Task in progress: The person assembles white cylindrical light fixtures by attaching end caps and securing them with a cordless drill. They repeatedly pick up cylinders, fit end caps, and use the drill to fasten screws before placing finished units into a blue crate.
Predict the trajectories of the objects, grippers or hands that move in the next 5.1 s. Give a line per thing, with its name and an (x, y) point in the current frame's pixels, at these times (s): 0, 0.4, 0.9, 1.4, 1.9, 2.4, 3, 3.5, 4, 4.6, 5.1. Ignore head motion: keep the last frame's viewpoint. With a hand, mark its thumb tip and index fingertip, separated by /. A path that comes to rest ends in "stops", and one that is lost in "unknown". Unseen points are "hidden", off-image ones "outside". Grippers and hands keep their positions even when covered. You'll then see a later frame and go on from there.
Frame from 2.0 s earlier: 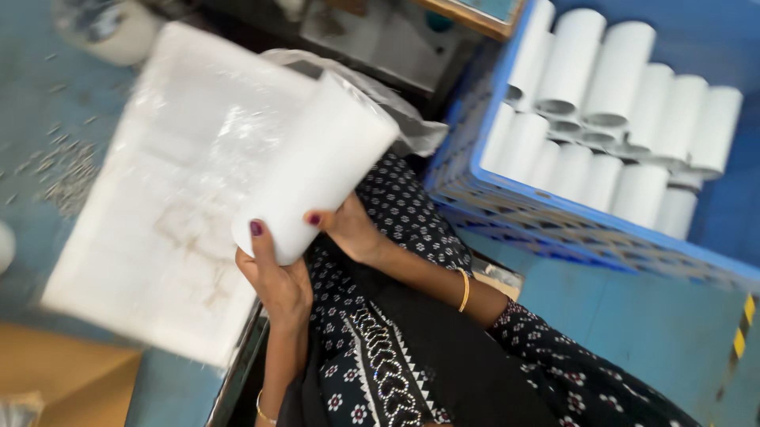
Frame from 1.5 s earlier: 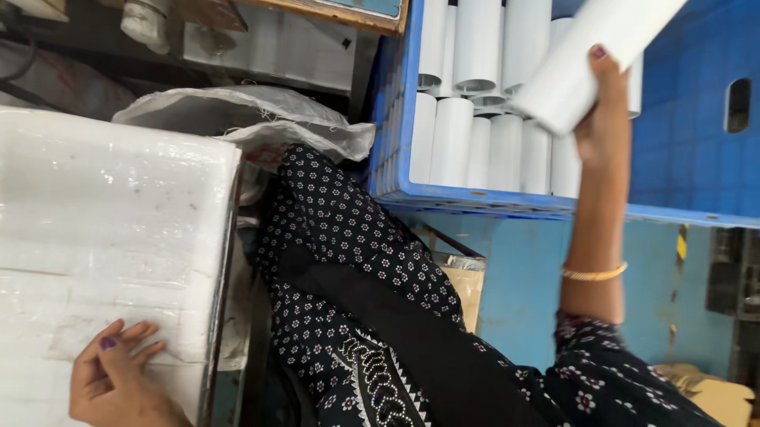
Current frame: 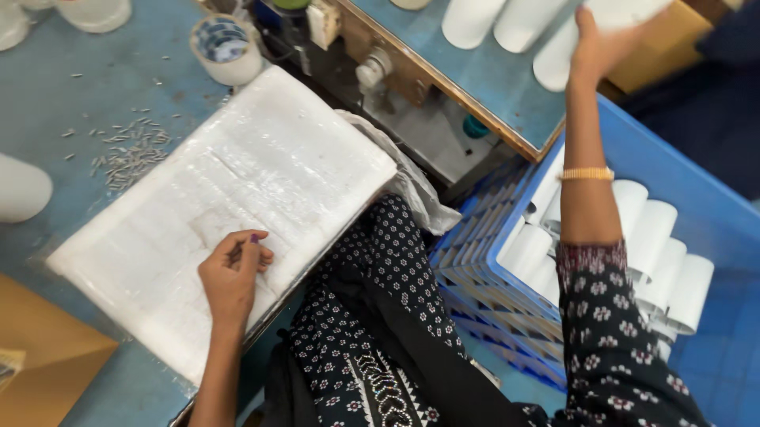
white cylindrical fixture housing: (584, 42) (478, 115) (245, 209) (242, 211) (252, 201) (223, 217) (208, 206) (215, 204) (240, 214) stops
white vented end cap with track bracket: hidden (544, 32) (210, 164) (72, 216) (66, 207) (75, 219) (72, 211) (165, 173) (188, 175) (196, 169) (189, 168)
green electric screwdriver: (292, 17) (292, 17) (292, 17) (292, 17) (292, 17) (292, 17) (292, 17) (292, 17) outside outside outside
left hand: (254, 240)/(264, 236) (274, 242)/(260, 199) (255, 262)/(179, 167) (263, 252)/(193, 174) (274, 239)/(193, 173) (189, 227)/(172, 164) (190, 228)/(144, 164) (194, 229)/(140, 169) (203, 200)/(156, 152) (201, 178)/(160, 147) (200, 177)/(163, 152)
right hand: outside (489, 137)/(497, 63) (279, 228)/(224, 187) (170, 230)/(116, 140) (140, 206)/(116, 127) (179, 209)/(118, 148) (156, 212)/(140, 137) (188, 103)/(208, 95) outside outside outside

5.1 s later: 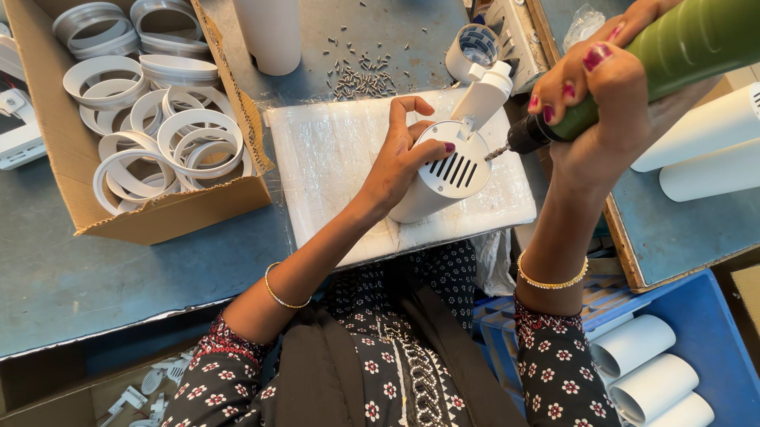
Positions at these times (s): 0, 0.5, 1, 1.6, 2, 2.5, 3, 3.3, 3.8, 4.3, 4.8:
white vented end cap with track bracket: (463, 139) (464, 141) (473, 140) (474, 137) (486, 112) (485, 110) (463, 149) (463, 149) (460, 141) stops
green electric screwdriver: (641, 71) (630, 78) (661, 96) (688, 109) outside (729, 162) (726, 202) (669, 191) (554, 141) (510, 154) (512, 149)
left hand: (446, 145)/(424, 110) (446, 149)/(426, 114) (462, 159)/(481, 141) (480, 169)/(486, 158) (490, 162)/(485, 160) (475, 158)/(482, 147) (473, 81)/(455, 90) (351, 114)/(363, 124) (424, 153)/(401, 172) (426, 152)/(410, 172) (428, 152)/(410, 171)
right hand: (613, 53)/(644, 31) (600, 53)/(627, 35) (598, 39)/(615, 39) (616, 34)/(634, 28) (659, 68)/(672, 56) (627, 79)/(637, 72) (625, 94)/(640, 73) (589, 69)/(589, 72) (563, 77)/(581, 64) (563, 99)/(537, 112) (570, 83)/(537, 96)

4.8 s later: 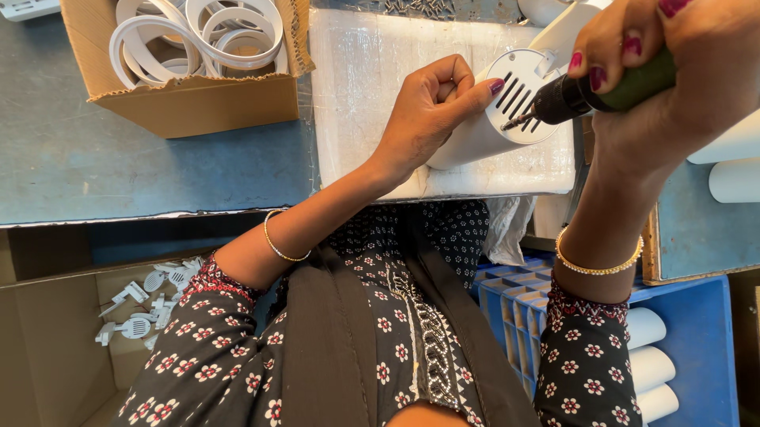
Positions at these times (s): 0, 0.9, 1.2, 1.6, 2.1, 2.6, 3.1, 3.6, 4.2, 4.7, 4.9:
white cylindrical fixture housing: (484, 126) (485, 135) (482, 140) (481, 143) (478, 146) (480, 144) (491, 148) (495, 155) (492, 149) stops
white vented end cap with track bracket: (534, 81) (537, 87) (540, 89) (548, 87) (569, 73) (557, 85) (558, 90) (558, 106) (543, 102) stops
green electric screwdriver: (641, 74) (680, 37) (661, 24) (642, 23) (652, 29) (628, 30) (635, 30) (630, 30) outside outside outside
left hand: (490, 87)/(462, 107) (499, 128)/(504, 118) (496, 125)/(495, 115) (486, 112)/(487, 105) (485, 131)/(517, 107) (481, 131)/(490, 107) (502, 117)/(494, 97) (496, 151)/(504, 127) outside/(441, 8) outside outside
right hand: (690, 25)/(640, 38) outside/(695, 6) outside/(680, 14) outside/(677, 12) outside/(675, 18) outside/(660, 18) outside/(662, 14) outside/(659, 21) outside outside outside

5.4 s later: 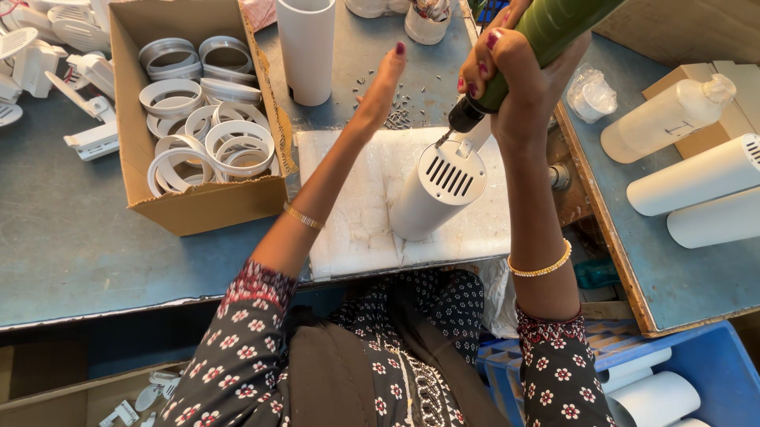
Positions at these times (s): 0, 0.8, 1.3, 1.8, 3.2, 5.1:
white cylindrical fixture housing: (431, 200) (425, 206) (424, 210) (418, 210) (405, 204) (418, 193)
white vented end cap with track bracket: (457, 161) (447, 170) (447, 174) (440, 172) (425, 161) hidden
green electric screwdriver: (522, 50) (482, 55) (478, 77) (482, 92) (532, 125) (532, 125)
left hand: (399, 45)/(396, 44) (443, 192)/(440, 136) (445, 192)/(444, 142) (424, 159)/(429, 139) (368, 116)/(351, 114) unknown
right hand: (500, 35)/(506, 33) (462, 39)/(465, 43) (455, 47)/(459, 48) (490, 27)/(491, 36) (443, 201)/(434, 169) (389, 231)/(430, 196)

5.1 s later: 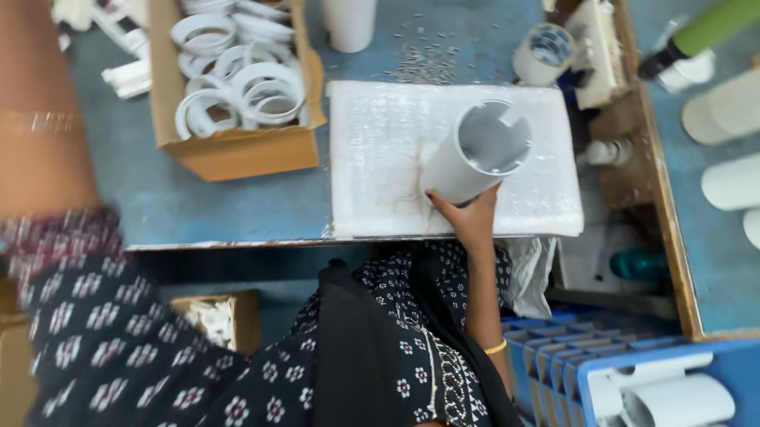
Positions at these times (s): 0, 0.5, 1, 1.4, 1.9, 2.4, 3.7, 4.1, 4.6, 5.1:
white cylindrical fixture housing: (473, 157) (460, 171) (459, 170) (472, 152) (471, 152) (470, 145) (461, 145) (471, 141) (483, 153) (471, 181)
white threaded trim ring: hidden (479, 214) (462, 188) (481, 145) (478, 145) (480, 135) (470, 142) (488, 138) (526, 166) (531, 195)
right hand: (432, 196)/(481, 161) (515, 174)/(467, 169) (522, 170)/(475, 151) (515, 157)/(522, 132) (505, 138)/(521, 127) (516, 113)/(521, 143) (504, 139)/(528, 130) (517, 108)/(526, 139) (497, 160)/(503, 159) (514, 181)/(514, 185)

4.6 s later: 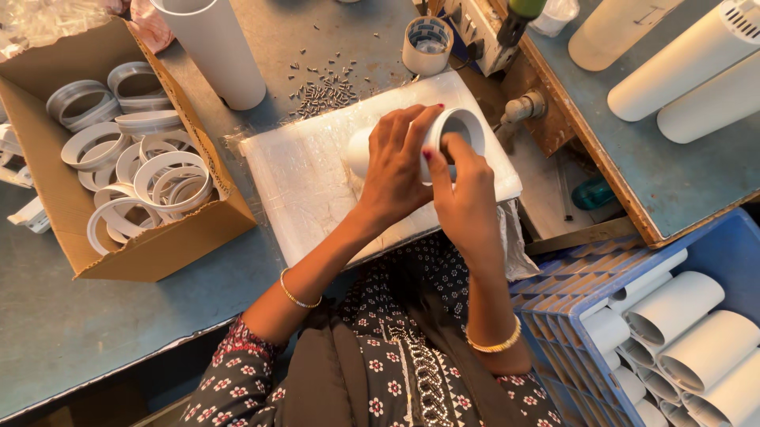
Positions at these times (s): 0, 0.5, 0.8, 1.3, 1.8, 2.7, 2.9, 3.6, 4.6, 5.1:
white cylindrical fixture housing: (413, 148) (412, 178) (409, 172) (409, 171) (406, 177) (408, 178) (409, 179) (409, 176) (401, 184) (399, 183)
white threaded trim ring: (454, 147) (467, 171) (465, 160) (466, 162) (460, 170) (467, 174) (466, 174) (463, 168) (455, 180) (448, 179)
left hand: (446, 170)/(437, 105) (450, 212)/(447, 131) (450, 201)/(443, 122) (451, 202)/(445, 126) (444, 208)/(440, 132) (451, 212)/(446, 136) (450, 212)/(445, 134) (444, 209)/(441, 130) (440, 220)/(439, 137) (422, 219)/(424, 143)
right hand: (426, 151)/(432, 148) (447, 165)/(450, 167) (479, 199)/(468, 186) (473, 198)/(472, 190) (467, 208)/(461, 187) (456, 194)/(483, 146) (465, 212)/(452, 139) (458, 212)/(464, 120) (462, 215)/(442, 186) (448, 219)/(438, 165)

